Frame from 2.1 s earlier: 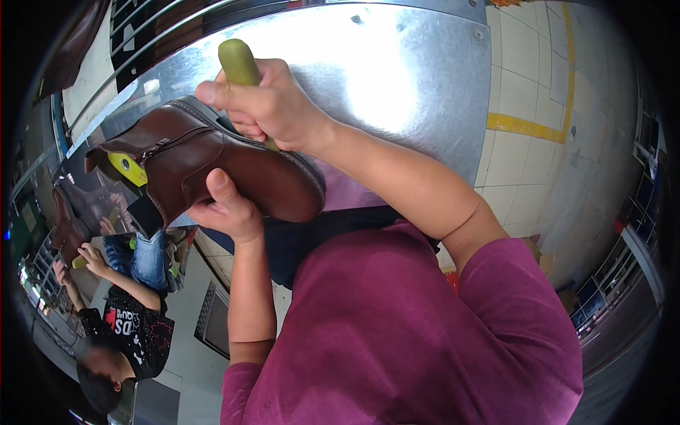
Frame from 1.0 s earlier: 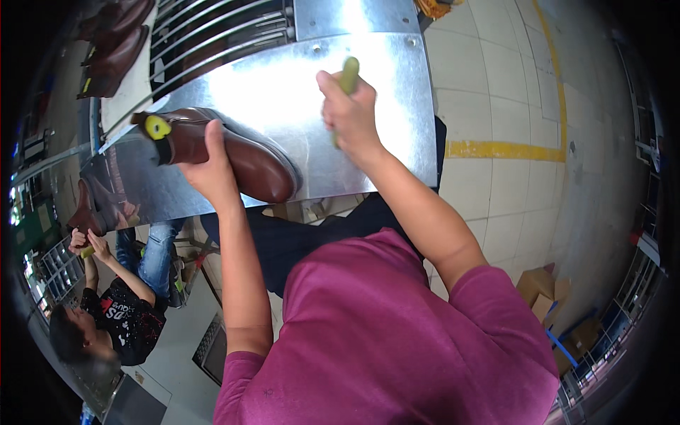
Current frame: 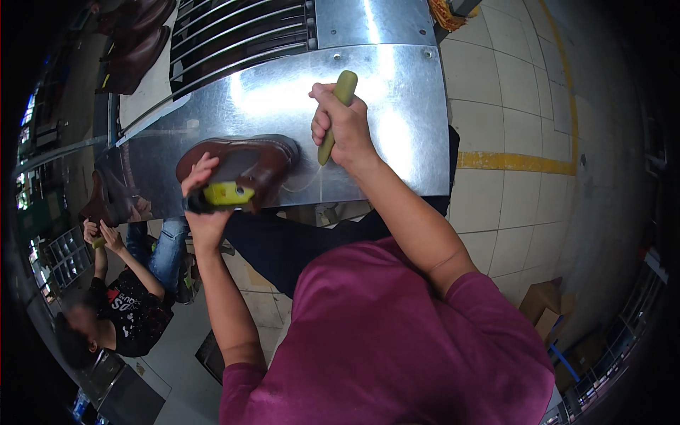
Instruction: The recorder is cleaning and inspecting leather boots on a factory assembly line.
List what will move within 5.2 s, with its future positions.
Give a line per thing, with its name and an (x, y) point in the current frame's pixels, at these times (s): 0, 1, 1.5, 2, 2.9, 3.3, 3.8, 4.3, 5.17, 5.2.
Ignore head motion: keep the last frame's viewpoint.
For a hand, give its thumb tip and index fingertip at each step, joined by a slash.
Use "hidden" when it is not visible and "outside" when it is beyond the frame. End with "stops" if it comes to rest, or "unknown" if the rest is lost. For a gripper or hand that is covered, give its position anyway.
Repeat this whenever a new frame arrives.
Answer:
olive-green stick tool: (336, 115) (346, 101) (363, 115) stops
brown leather ankle boot: (239, 172) (230, 192) (227, 201) (216, 144) outside outside outside stops
brown leather ankle boot: (133, 64) (133, 64) (133, 64) (133, 64) (133, 64) (139, 75) (158, 147) (177, 121) (146, 114) (146, 114)
left hand: (244, 200)/(210, 170) (265, 225)/(241, 207) (266, 226)/(241, 206) (211, 197)/(192, 184) (115, 98)/(100, 114) (129, 92)/(121, 98) (165, 135)/(140, 148) (171, 145)/(156, 134) (154, 148)/(167, 114) (154, 148)/(167, 113)
right hand: (315, 88)/(314, 97) (322, 98)/(333, 80) (320, 192)/(305, 140) (249, 140)/(253, 115) outside outside (277, 104)/(297, 46) (197, 151)/(197, 106) (154, 169)/(160, 101) (155, 169)/(161, 101)

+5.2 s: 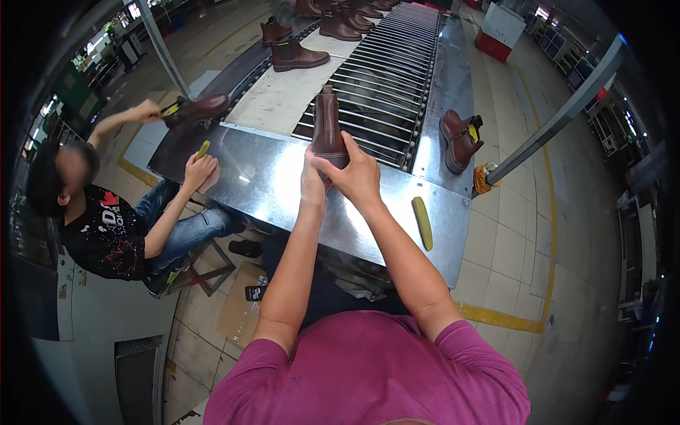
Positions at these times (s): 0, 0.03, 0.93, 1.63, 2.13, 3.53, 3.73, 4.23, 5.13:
olive-green stick tool: (423, 223) (423, 223) (419, 216) (414, 216) (414, 216) (359, 184) (362, 192) (353, 182) (312, 181)
brown leather ankle boot: (328, 130) (328, 129) (339, 206) (357, 191) (325, 229) (307, 243) (306, 245) (315, 246) (317, 250)
left hand: (306, 151)/(320, 142) (306, 151)/(321, 142) (306, 182)/(333, 194) (345, 206)/(359, 172) (318, 252)/(301, 234) (311, 273)/(290, 236) (308, 273)/(293, 240) (313, 268)/(302, 240) (308, 254)/(307, 240)
right hand: (312, 162)/(341, 133) (313, 162)/(341, 133) (410, 226)/(424, 210) (411, 223)/(423, 210) (410, 222)/(422, 213) (352, 169)/(348, 180) (357, 174)/(354, 186) (344, 174)/(342, 182) (300, 186)/(307, 196)

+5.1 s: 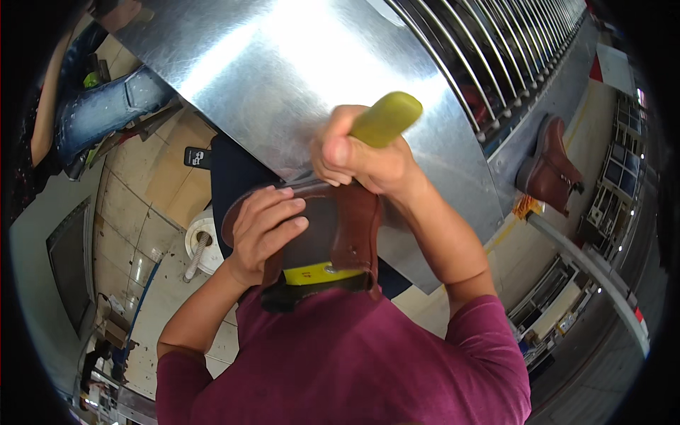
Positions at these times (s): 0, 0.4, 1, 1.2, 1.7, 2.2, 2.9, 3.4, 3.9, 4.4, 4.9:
olive-green stick tool: (372, 130) (454, 184) (454, 218) (446, 221) (433, 243) (436, 241) (436, 215) (467, 170) (468, 165) (469, 166) (476, 157)
brown leather ankle boot: (313, 236) (323, 232) (338, 147) (334, 149) (408, 193) (394, 151) (371, 176) (215, 308) outside outside hidden
left hand: (296, 236)/(303, 219) (313, 234)/(307, 214) (324, 115)/(325, 94) (320, 115)/(323, 90) (448, 174)/(424, 112) (407, 56)/(416, 26) (331, 191)/(329, 145) (216, 323)/(182, 304) outside outside outside
right hand: (341, 135)/(343, 156) (447, 165)/(422, 183) (448, 199)/(440, 188) (444, 202)/(436, 195) (430, 228)/(423, 224) (432, 230)/(428, 225) (439, 197)/(436, 195) (482, 149)/(475, 139) (480, 150)/(473, 134) (483, 150)/(476, 135) (488, 142)/(483, 129)

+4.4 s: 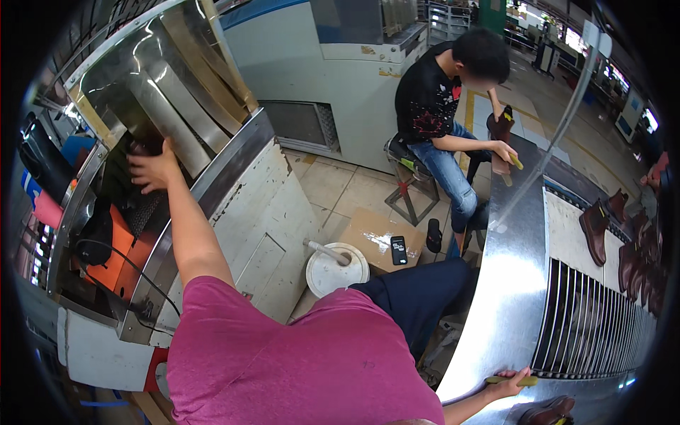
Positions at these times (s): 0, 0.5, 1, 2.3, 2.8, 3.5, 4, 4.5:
olive-green stick tool: (511, 380) (515, 384) (507, 387) (490, 389) (490, 388) (506, 380) (495, 383) (495, 382)
brown leather ankle boot: (595, 232) (595, 232) (595, 232) (595, 232) (588, 238) (522, 318) (501, 342) (501, 341)
left hand: (164, 141)/(130, 157) (156, 140)/(120, 158) (169, 135)/(143, 141) (581, 212)/(582, 196) (584, 226)/(584, 217) (519, 302)/(523, 291) (475, 330)/(488, 322) (481, 329)/(520, 345)
right hand: (529, 369)/(529, 366) (532, 373)/(532, 370) (518, 372)/(519, 367) (491, 378)/(496, 379) (490, 377)/(497, 376) (516, 367)/(517, 368) (506, 371)/(506, 372) (507, 371)/(507, 372)

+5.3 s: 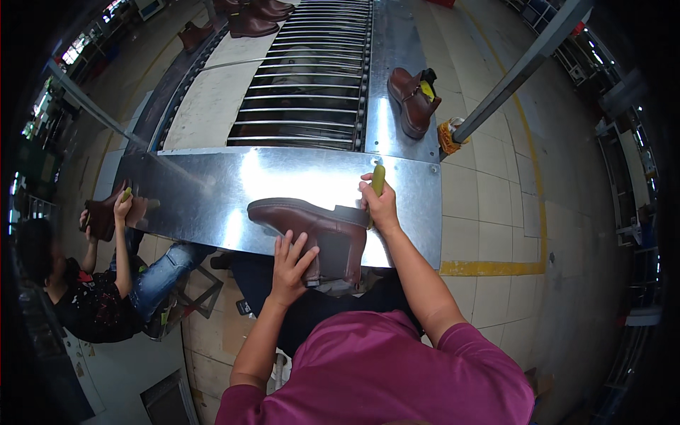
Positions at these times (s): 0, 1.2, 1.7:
brown leather ankle boot: (316, 236) (319, 223) (268, 261)
left hand: (313, 269)/(316, 248) (320, 254)/(320, 229) (265, 288)/(245, 267)

